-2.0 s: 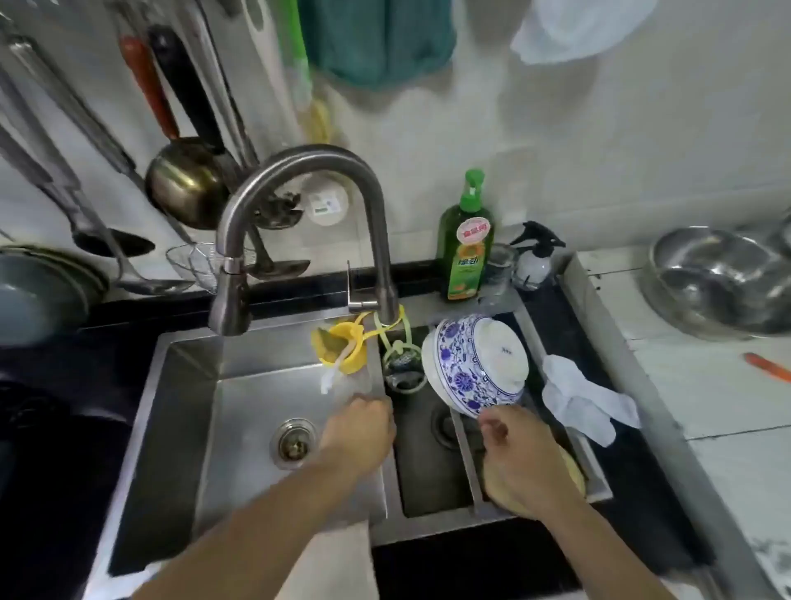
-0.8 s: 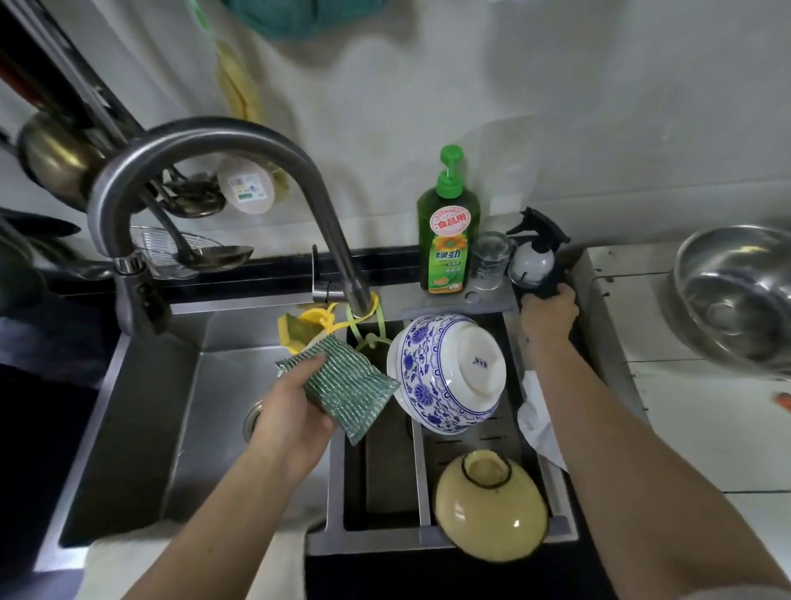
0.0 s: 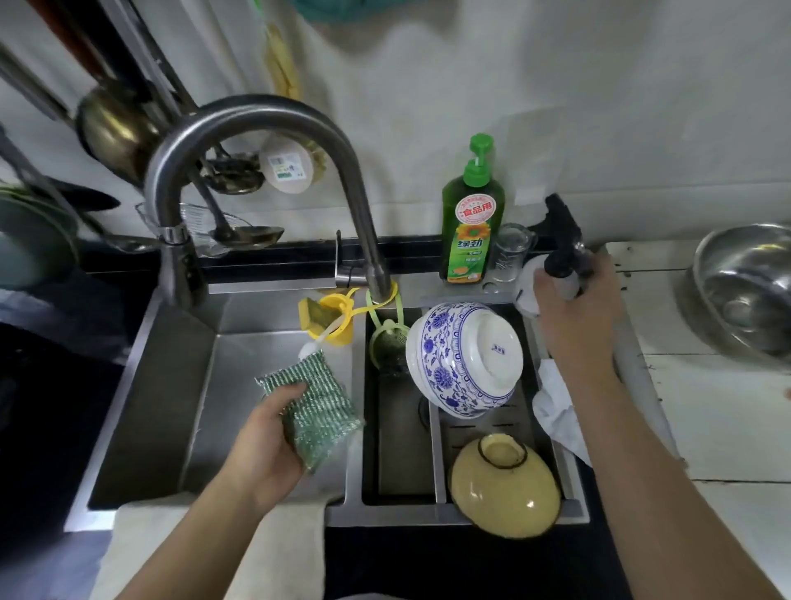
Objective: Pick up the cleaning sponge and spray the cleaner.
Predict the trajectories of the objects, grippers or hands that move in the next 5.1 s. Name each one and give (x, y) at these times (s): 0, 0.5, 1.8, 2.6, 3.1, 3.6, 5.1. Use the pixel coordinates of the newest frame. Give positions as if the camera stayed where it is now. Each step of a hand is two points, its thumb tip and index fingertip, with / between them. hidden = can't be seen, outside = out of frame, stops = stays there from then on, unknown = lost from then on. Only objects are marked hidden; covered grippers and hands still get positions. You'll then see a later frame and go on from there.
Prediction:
green striped sponge: (314, 408) (131, 462) (113, 439) (145, 418) (91, 454) (122, 461) (135, 433)
white spray bottle with black trigger: (549, 271) (206, 530) outside outside outside outside outside
left hand: (309, 388)/(328, 380) (60, 431)/(139, 412) (76, 396)/(131, 405) (119, 413)/(142, 390) (70, 407)/(124, 406) (95, 417)/(156, 429) (118, 424)/(140, 412)
right hand: (539, 270)/(564, 256) (225, 462)/(229, 451) (94, 496)/(102, 509) (133, 505)/(120, 517) (63, 540)/(87, 520) (75, 524)/(93, 518) (93, 484)/(96, 505)

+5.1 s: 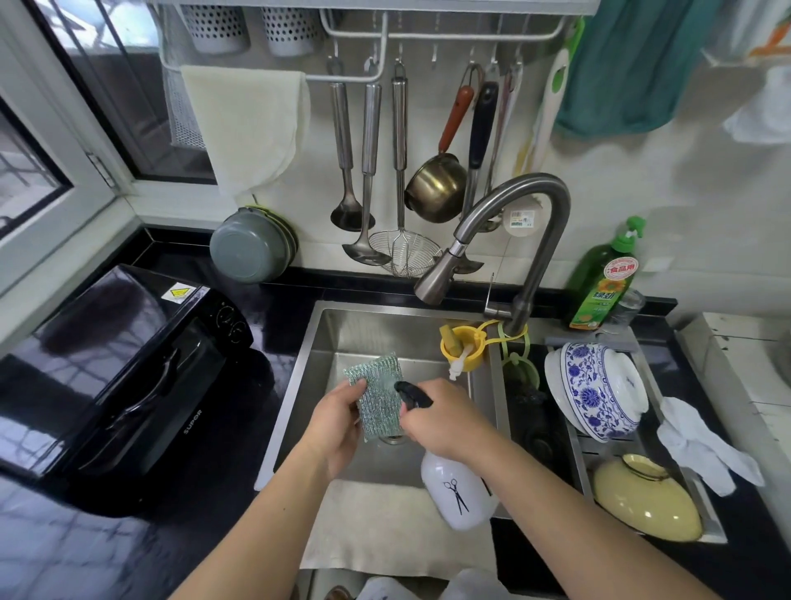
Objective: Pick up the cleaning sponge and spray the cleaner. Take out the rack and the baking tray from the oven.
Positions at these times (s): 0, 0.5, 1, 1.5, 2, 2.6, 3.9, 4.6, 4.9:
green striped sponge: (377, 396) (344, 410) (397, 402) (492, 385) (517, 390) (488, 388) (187, 443) (249, 489) (269, 499)
white spray bottle with black trigger: (454, 478) (480, 504) (524, 486) (678, 355) (683, 312) (715, 310) hidden hidden hidden
left hand: (365, 387)/(381, 381) (322, 364)/(357, 379) (383, 369)/(412, 384) (491, 375)/(497, 375) (506, 385)/(514, 373) (484, 395)/(480, 374) (67, 450)/(41, 415) (54, 459)/(49, 422) (166, 481)/(158, 444)
right hand: (408, 411)/(415, 425) (418, 445)/(416, 444) (470, 431)/(461, 428) (663, 314)/(669, 326) (679, 308)/(685, 307) (583, 338)/(579, 333) (218, 429)/(192, 432) (274, 462)/(243, 456) (290, 480)/(261, 474)

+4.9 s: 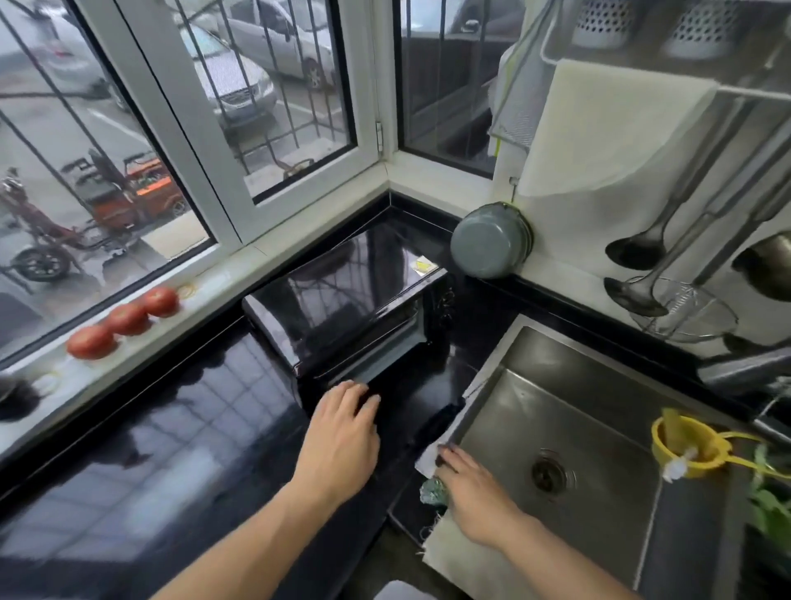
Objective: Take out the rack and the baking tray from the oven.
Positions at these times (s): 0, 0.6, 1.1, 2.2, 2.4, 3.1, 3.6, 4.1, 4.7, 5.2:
green striped sponge: (433, 491) (522, 442) (474, 457) (444, 439) (453, 440) (465, 444) (462, 474) (426, 490) (421, 480) (460, 452)
black toaster oven: (352, 322) (357, 329) (356, 339) (342, 328) stops
wire oven rack: hidden (354, 350) (354, 350) (354, 350) (354, 350) (351, 352) (348, 420) (207, 551) (185, 598) (253, 532)
left hand: (371, 429)/(373, 393) (385, 455)/(408, 400) (355, 484)/(376, 435) (326, 380)/(332, 382) (330, 362)/(335, 362) (333, 354)/(340, 351) (328, 482)/(340, 471) outside outside (322, 358)/(331, 355)
right hand: (458, 487)/(432, 462) (524, 448)/(523, 437) (476, 463)/(475, 462) (445, 441)/(442, 431) (453, 443)/(451, 430) (464, 445)/(458, 433) (458, 476)/(451, 468) (421, 492)/(415, 483) (416, 480)/(408, 472) (457, 450)/(449, 443)

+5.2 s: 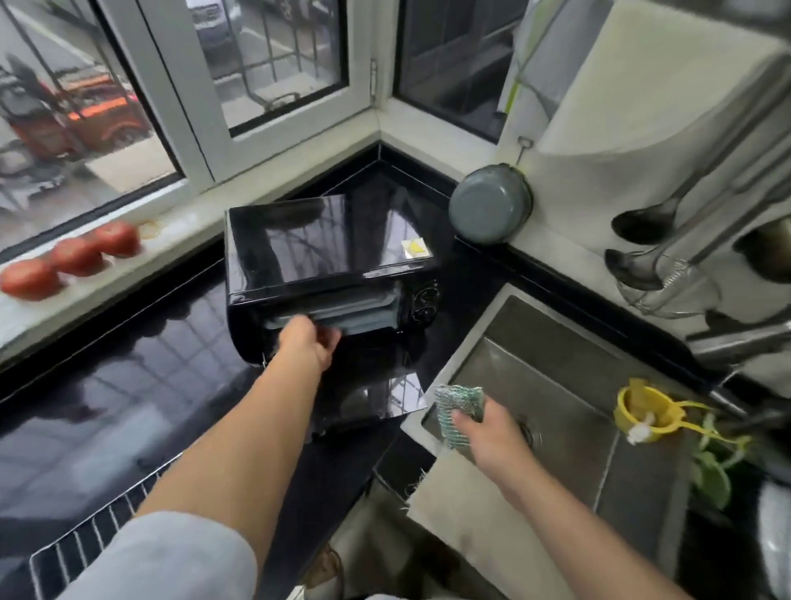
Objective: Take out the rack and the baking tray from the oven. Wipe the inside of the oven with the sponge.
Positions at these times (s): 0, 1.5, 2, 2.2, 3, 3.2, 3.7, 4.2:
green striped sponge: (459, 412) (410, 449) (462, 415) (454, 393) (426, 391) (460, 398) (537, 397) (435, 342)
black toaster oven: (334, 282) (334, 282) (334, 282) (334, 282) (334, 282) (350, 297) (394, 332) (376, 330)
gray baking tray: (340, 309) (148, 551) (185, 490) stops
left hand: (311, 313)/(319, 311) outside (247, 506)/(254, 508) (248, 424)/(216, 410) (267, 307)/(298, 252) (280, 303)/(308, 252) (310, 296)/(342, 257) (305, 286)/(340, 256)
right hand: (455, 410)/(448, 403) (403, 453)/(406, 431) (456, 416)/(451, 414) (447, 393)/(442, 392) (419, 389)/(418, 388) (449, 398)/(449, 397) (536, 390)/(533, 402) (435, 336)/(434, 331)

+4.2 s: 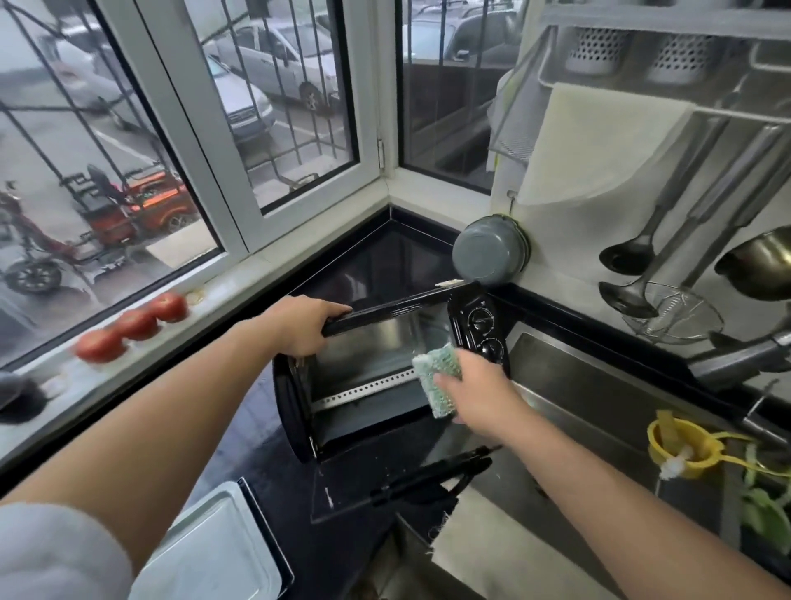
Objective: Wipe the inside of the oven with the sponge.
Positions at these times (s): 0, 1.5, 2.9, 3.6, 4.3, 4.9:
green striped sponge: (436, 377) (315, 354) (345, 387) (356, 358) (328, 365) (307, 339)
black toaster oven: (386, 371) (388, 338) (384, 355) (378, 352) (384, 356) (396, 358)
left hand: (321, 335)/(352, 307) (334, 315)/(336, 296) (323, 317)/(299, 324) (304, 336)/(304, 315) (311, 286)/(315, 299) (293, 286)/(314, 304)
right hand: (435, 372)/(435, 368) (315, 356)/(317, 349) (373, 390)/(362, 383) (388, 357)/(372, 349) (343, 377)/(340, 366) (305, 336)/(308, 335)

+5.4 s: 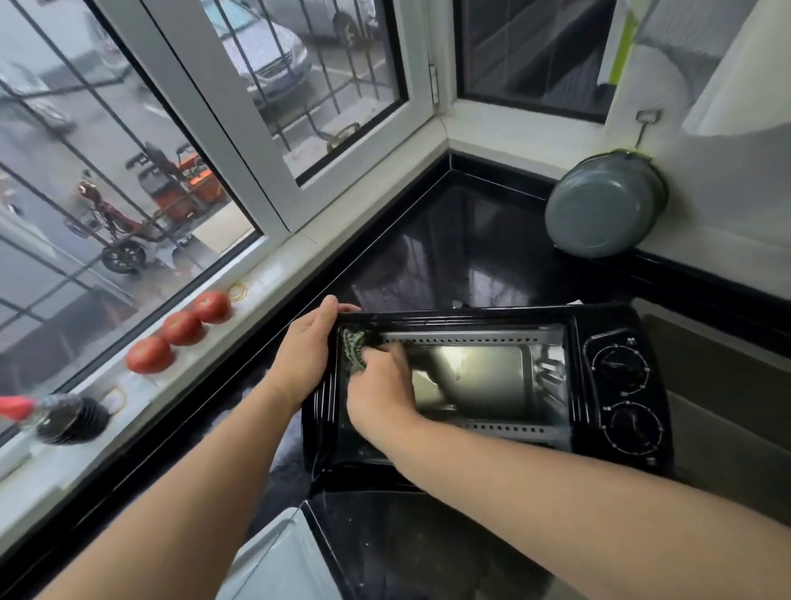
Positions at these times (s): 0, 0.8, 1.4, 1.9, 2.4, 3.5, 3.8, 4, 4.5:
green striped sponge: (353, 350) (362, 369) (379, 369) (379, 369) (388, 378) (369, 382) (392, 381) (393, 367) (394, 376)
black toaster oven: (486, 393) (484, 391) (483, 400) (481, 392) (480, 401) (479, 407) stops
left hand: (330, 294)/(363, 314) (332, 290)/(364, 311) (330, 296)/(359, 315) (328, 295)/(357, 314) (328, 301)/(353, 316) (323, 308)/(348, 321) stops
right hand: (363, 360)/(359, 353) (373, 390)/(370, 398) (389, 388)/(384, 380) (390, 401)/(372, 362) (397, 389)/(389, 385) (366, 418)/(373, 380) (397, 393)/(396, 370) (403, 373)/(400, 361) (407, 374)/(398, 363)

